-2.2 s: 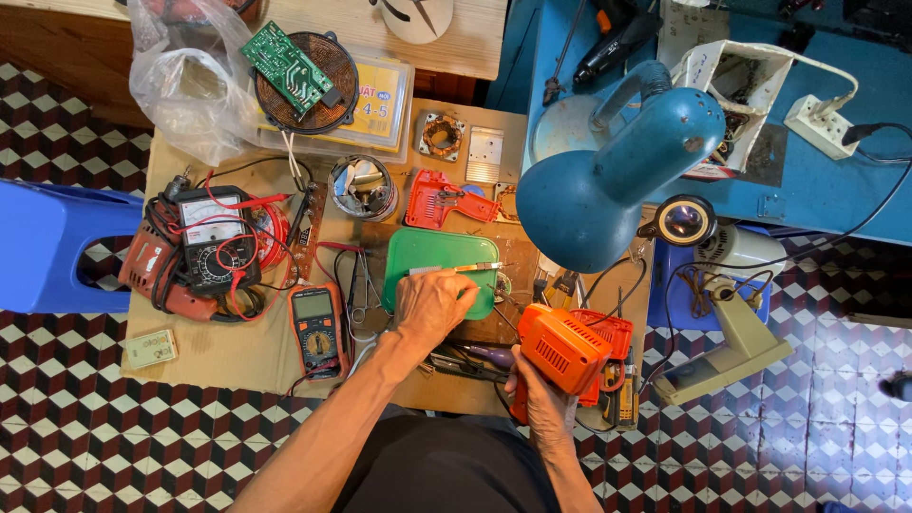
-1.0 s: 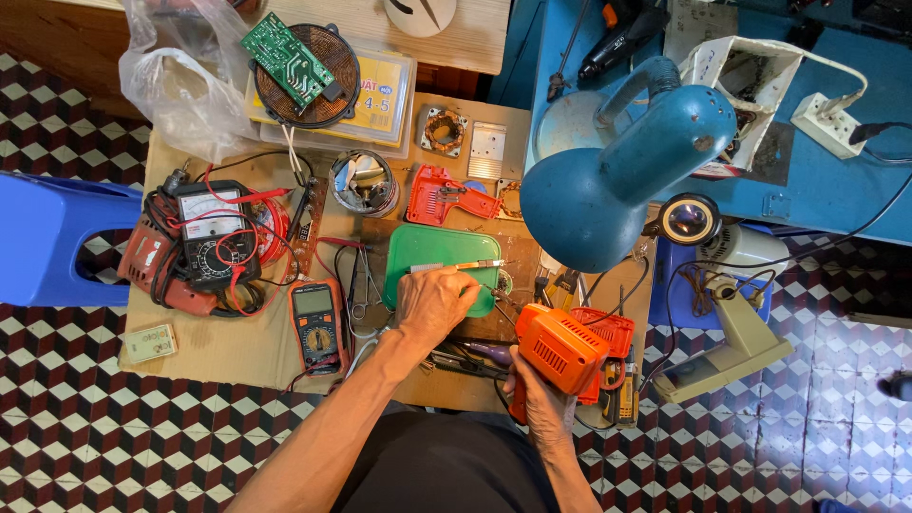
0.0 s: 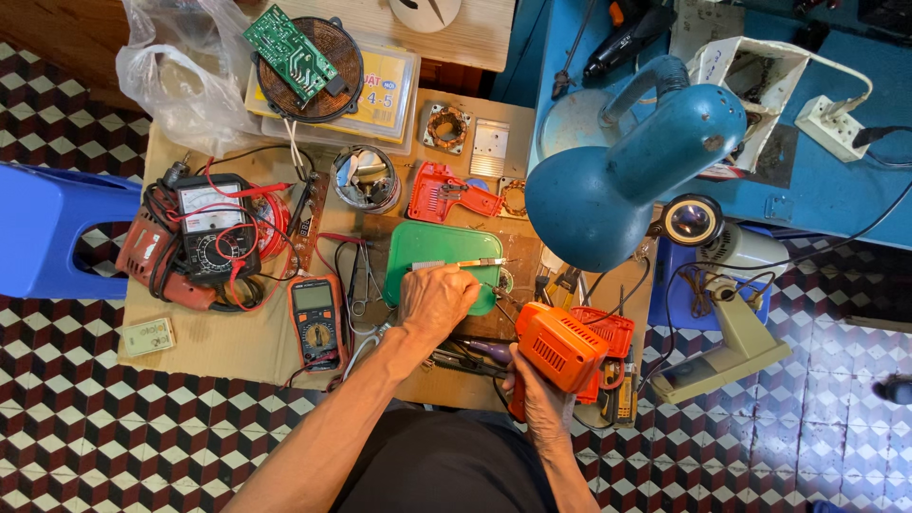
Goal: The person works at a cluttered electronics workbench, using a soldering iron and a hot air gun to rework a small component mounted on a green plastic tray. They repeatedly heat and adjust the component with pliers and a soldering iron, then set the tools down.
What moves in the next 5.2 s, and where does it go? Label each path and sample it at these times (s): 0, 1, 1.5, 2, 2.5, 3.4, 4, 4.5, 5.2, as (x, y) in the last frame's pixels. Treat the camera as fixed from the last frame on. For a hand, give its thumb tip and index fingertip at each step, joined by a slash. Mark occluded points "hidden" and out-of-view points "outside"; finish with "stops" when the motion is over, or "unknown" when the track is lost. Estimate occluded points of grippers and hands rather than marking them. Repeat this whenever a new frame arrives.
orange soldering gun: (557, 349) (566, 367) (550, 377) (537, 332) (523, 323) (531, 299) stops
left hand: (469, 284)/(459, 294) (471, 293)/(474, 279) (466, 295)/(462, 291) (473, 297)/(473, 289) stops
right hand: (516, 354)/(520, 347) (532, 362)/(519, 355) (529, 362)/(512, 357) (517, 319)/(496, 313) (495, 319)/(479, 318) (488, 299)/(493, 291) (489, 296)/(490, 290) (492, 301)/(498, 290) (495, 302)/(499, 291)

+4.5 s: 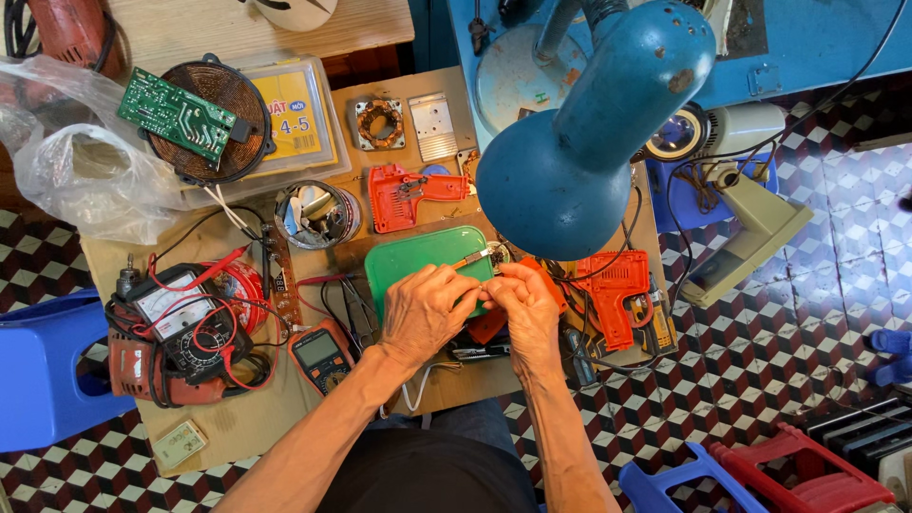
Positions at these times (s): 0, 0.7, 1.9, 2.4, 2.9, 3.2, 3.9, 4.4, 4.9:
right hand: (496, 282)/(499, 265) (499, 284)/(500, 268) (496, 287)/(482, 292) (493, 289)/(482, 289) (491, 292)/(489, 287) (497, 289)/(493, 284) (491, 287)/(499, 269) (499, 289)/(489, 283) (507, 287)/(513, 273)

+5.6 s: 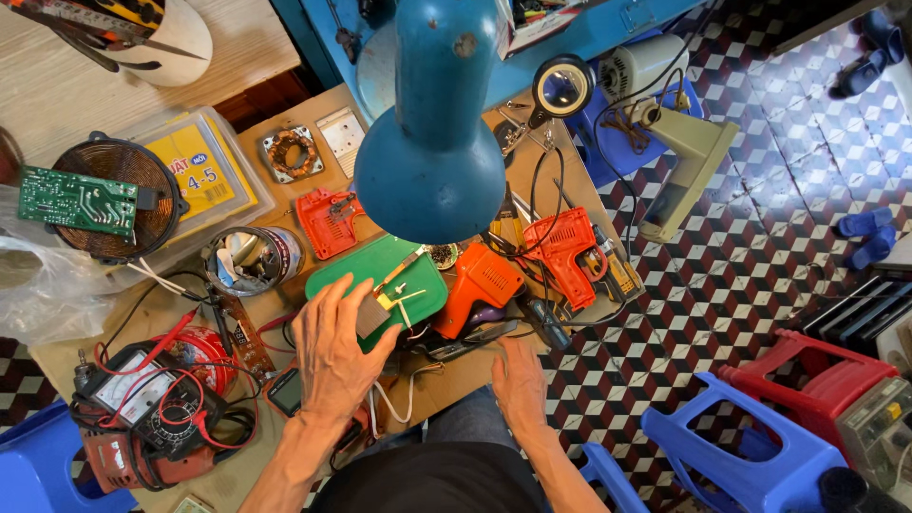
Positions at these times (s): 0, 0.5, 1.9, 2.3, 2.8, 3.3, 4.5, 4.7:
green-handled utility knife: (484, 336) (475, 345) (466, 349) (478, 341) (475, 341) (464, 338) (441, 347) (441, 347)
small grey component with wires and metal strip: (372, 312) (374, 324) (353, 307) (351, 304) (352, 309) hidden hidden hidden
left hand: (393, 331)/(367, 285) (376, 329)/(370, 314) (404, 323)/(410, 307) (392, 317)/(392, 296) (409, 311)/(409, 288) (409, 303)/(408, 298) stops
right hand: (498, 357)/(501, 340) (458, 356)/(462, 365) (475, 331)/(451, 342) (493, 319)/(463, 337) (478, 325)/(454, 324) (470, 311)/(451, 299) (429, 313)/(418, 293) (430, 311)/(417, 293)

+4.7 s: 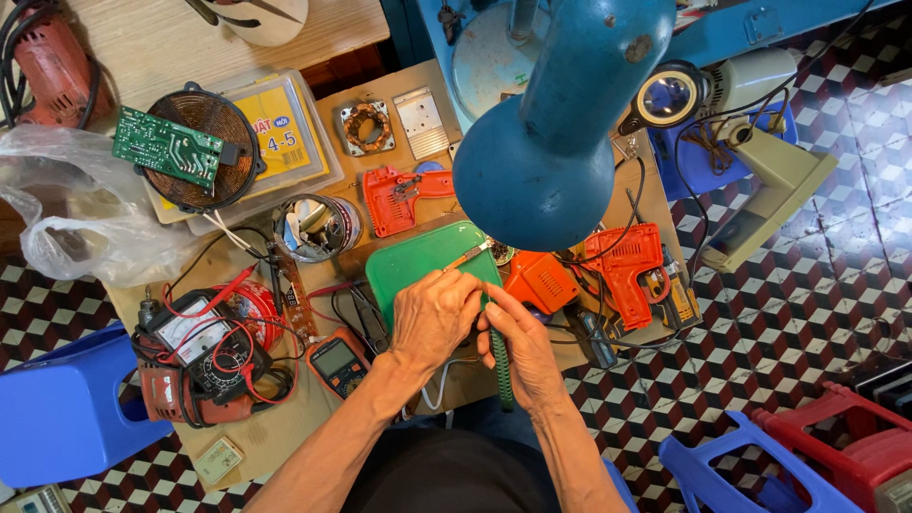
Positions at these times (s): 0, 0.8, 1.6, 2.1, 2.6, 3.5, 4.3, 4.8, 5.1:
green-handled utility knife: (497, 346) (502, 345) (504, 346) (499, 349) (503, 348) (521, 340) (519, 325) stops
right hand: (494, 308)/(479, 286) (502, 302)/(482, 284) (502, 303)/(480, 286) (493, 307)/(478, 287) (497, 308)/(481, 288) (520, 299)/(501, 279) (500, 287)/(488, 293) (495, 285)/(492, 303) (498, 289)/(492, 303)

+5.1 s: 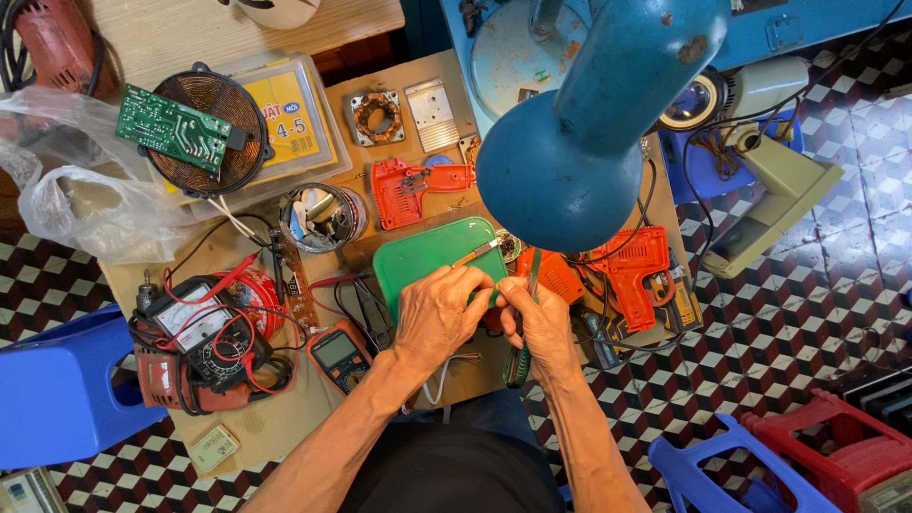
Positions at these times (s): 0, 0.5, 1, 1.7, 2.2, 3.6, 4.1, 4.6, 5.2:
right hand: (507, 283)/(501, 297) (513, 285)/(506, 285) (496, 293)/(501, 288) (500, 290)/(505, 289) (500, 289)/(503, 290) (504, 288)/(500, 297) (505, 284)/(498, 301) (501, 290)/(504, 292) (539, 277)/(511, 271)

